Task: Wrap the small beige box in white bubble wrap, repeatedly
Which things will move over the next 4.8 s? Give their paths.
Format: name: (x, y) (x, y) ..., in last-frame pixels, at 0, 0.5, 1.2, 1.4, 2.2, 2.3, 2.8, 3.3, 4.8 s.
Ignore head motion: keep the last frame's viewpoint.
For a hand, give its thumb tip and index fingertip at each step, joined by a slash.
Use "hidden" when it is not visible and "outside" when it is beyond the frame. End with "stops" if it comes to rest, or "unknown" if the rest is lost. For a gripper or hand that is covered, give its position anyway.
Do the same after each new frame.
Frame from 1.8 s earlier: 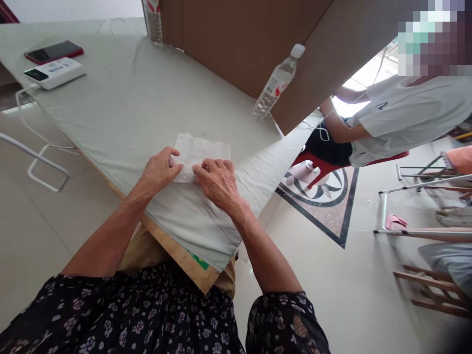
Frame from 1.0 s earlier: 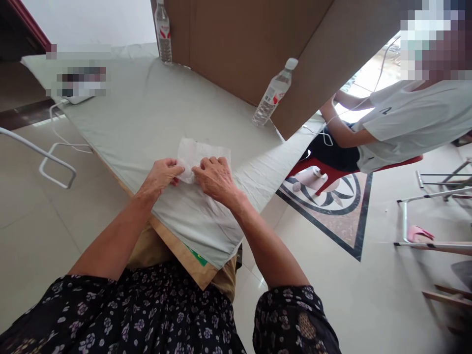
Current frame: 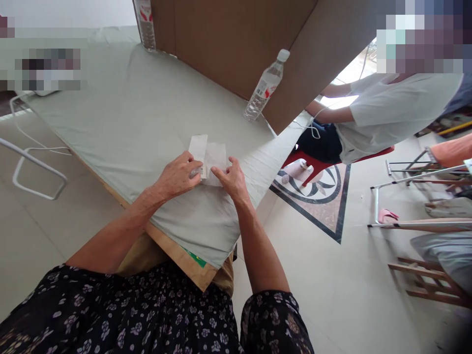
white bubble wrap sheet: (208, 159) (206, 155) (199, 153) (200, 156) (201, 156) (202, 157) (201, 179) (199, 169) (198, 170)
left hand: (197, 174)/(202, 168) (199, 175)/(203, 171) (200, 168)/(195, 164) (198, 172)/(196, 166) (199, 174)/(203, 166) (199, 174)/(200, 164) (198, 176)/(198, 168) (202, 172)/(202, 162) (197, 167)/(195, 151)
right hand: (212, 168)/(225, 156) (210, 163)/(218, 147) (206, 173)/(196, 153) (208, 163)/(203, 149) (201, 150)/(203, 152) (201, 150)/(202, 152) (197, 185)/(195, 173) (203, 159)/(204, 167) (202, 160)/(204, 153)

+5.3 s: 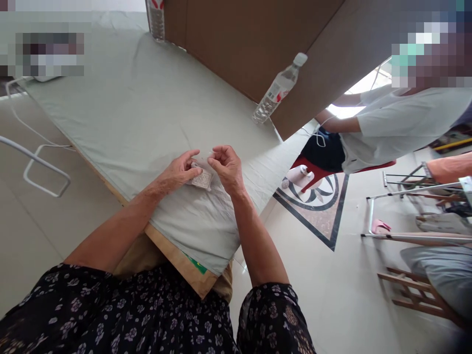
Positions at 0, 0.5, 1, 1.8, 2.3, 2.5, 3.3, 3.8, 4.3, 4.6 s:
white bubble wrap sheet: (201, 175) (200, 173) (195, 176) (200, 174) (200, 172) (204, 172) (204, 165) (208, 163) stops
left hand: (203, 170)/(201, 152) (202, 165)/(202, 153) (198, 162)/(199, 154) (191, 163)/(194, 152) (195, 174)/(199, 154) (197, 176)/(202, 153) (199, 166)/(204, 151) (194, 159)/(193, 150) (182, 158)/(183, 159) (195, 160)/(194, 159)
right hand: (207, 156)/(211, 151) (205, 166)/(203, 165) (203, 182)/(194, 178) (215, 178)/(213, 173) (204, 169)/(203, 174) (210, 155)/(207, 160) (215, 137)/(219, 144) (227, 148)/(221, 156) (230, 148)/(224, 153) (226, 146)/(222, 150)

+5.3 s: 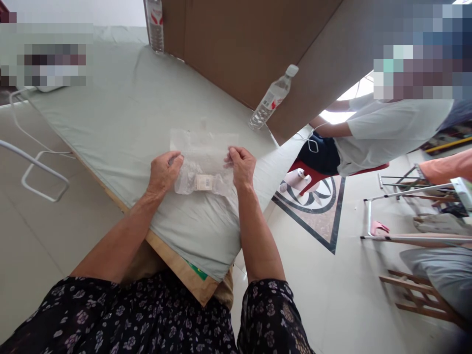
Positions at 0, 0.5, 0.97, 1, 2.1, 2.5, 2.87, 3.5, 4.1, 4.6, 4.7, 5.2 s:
white bubble wrap sheet: (204, 163) (202, 165) (201, 176) (199, 175) (199, 172) (202, 173) (201, 175) (201, 175) (201, 175) (202, 171) (202, 162) (202, 161)
small beige box: (204, 182) (204, 182) (204, 182) (206, 181) (255, 174) (255, 174) (255, 174) (201, 173) (201, 172) (201, 172) (201, 172) (201, 177)
left hand: (181, 158)/(182, 155) (194, 170)/(194, 160) (185, 190)/(185, 179) (188, 192)/(188, 178) (189, 197)/(192, 168) (194, 189)/(194, 167) (191, 194)/(193, 165) (192, 195)/(193, 163) (192, 193)/(194, 164) (194, 187)/(194, 167) (195, 181)/(193, 169) (199, 169)/(193, 171)
right hand: (229, 147)/(226, 150) (214, 172)/(214, 163) (210, 190)/(208, 180) (207, 189)/(205, 175) (201, 193)/(206, 172) (210, 197)/(216, 179) (248, 179)/(262, 165) (201, 181)/(201, 166) (205, 194)/(207, 173) (210, 182)/(206, 186) (211, 174)/(209, 178) (207, 170)/(210, 174)

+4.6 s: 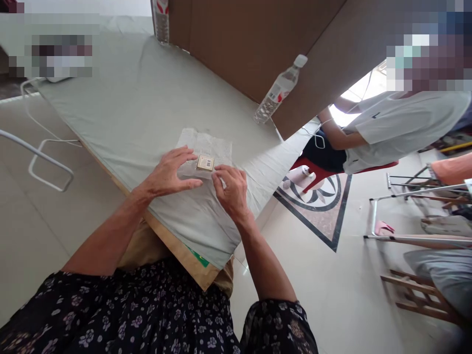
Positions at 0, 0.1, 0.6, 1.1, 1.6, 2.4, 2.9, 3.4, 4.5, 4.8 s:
white bubble wrap sheet: (206, 163) (206, 155) (206, 154) (206, 154) (204, 154) (203, 152) (211, 150) (214, 159) (211, 152) (207, 155)
small beige box: (206, 163) (206, 163) (205, 168) (202, 169) (192, 170) (190, 171) (197, 171) (205, 171) hidden hidden
left hand: (198, 179)/(198, 159) (199, 173)/(197, 161) (203, 161)/(197, 163) (202, 163)/(196, 165) (183, 164)/(184, 154) (182, 162)/(173, 165) (197, 164)/(200, 166) (203, 172)/(205, 167) (206, 174)/(211, 170) (203, 173)/(209, 160)
right hand: (214, 174)/(210, 178) (215, 166)/(213, 170) (211, 162)/(214, 166) (208, 172)/(205, 169) (199, 171)/(197, 170) (197, 170)/(196, 169) (202, 173)/(200, 163) (231, 174)/(235, 166) (212, 162)/(222, 150) (210, 170)/(209, 153)

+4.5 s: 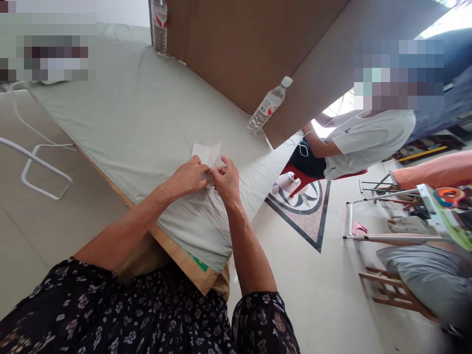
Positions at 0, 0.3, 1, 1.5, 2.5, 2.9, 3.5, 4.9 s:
white bubble wrap sheet: (207, 158) (204, 161) (202, 162) (201, 160) (203, 183) (204, 176) stops
left hand: (204, 180)/(208, 176) (200, 178)/(206, 166) (201, 177)/(207, 165) (201, 177)/(207, 169) (197, 181)/(200, 172) (205, 176)/(205, 171) (208, 178)/(209, 168) (203, 173)/(201, 158)
right hand: (209, 168)/(218, 156) (207, 175)/(206, 159) (206, 159)/(209, 160) (200, 157)/(206, 161) (200, 189)/(199, 172) (210, 172)/(203, 175) (206, 182)/(206, 171) (205, 165)/(202, 167)

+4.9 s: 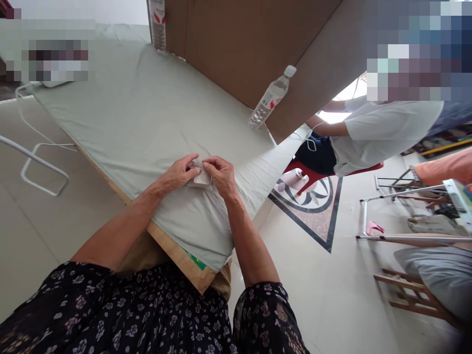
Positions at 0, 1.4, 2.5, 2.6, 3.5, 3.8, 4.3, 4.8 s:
small beige box: (201, 177) (198, 175) (198, 175) (198, 175) (202, 176) (202, 177) (204, 176) (195, 189)
left hand: (202, 170)/(200, 156) (190, 157)/(191, 150) (172, 205)/(171, 187) (170, 212)/(170, 194) (197, 185)/(205, 158) (199, 185)/(208, 157) (201, 183)/(204, 152) (202, 172)/(206, 155)
right hand: (203, 162)/(201, 164) (226, 170)/(228, 166) (206, 221)/(205, 205) (202, 228)/(199, 212) (209, 175)/(204, 173) (208, 172)/(204, 178) (218, 150)/(214, 154) (226, 126)/(224, 133)

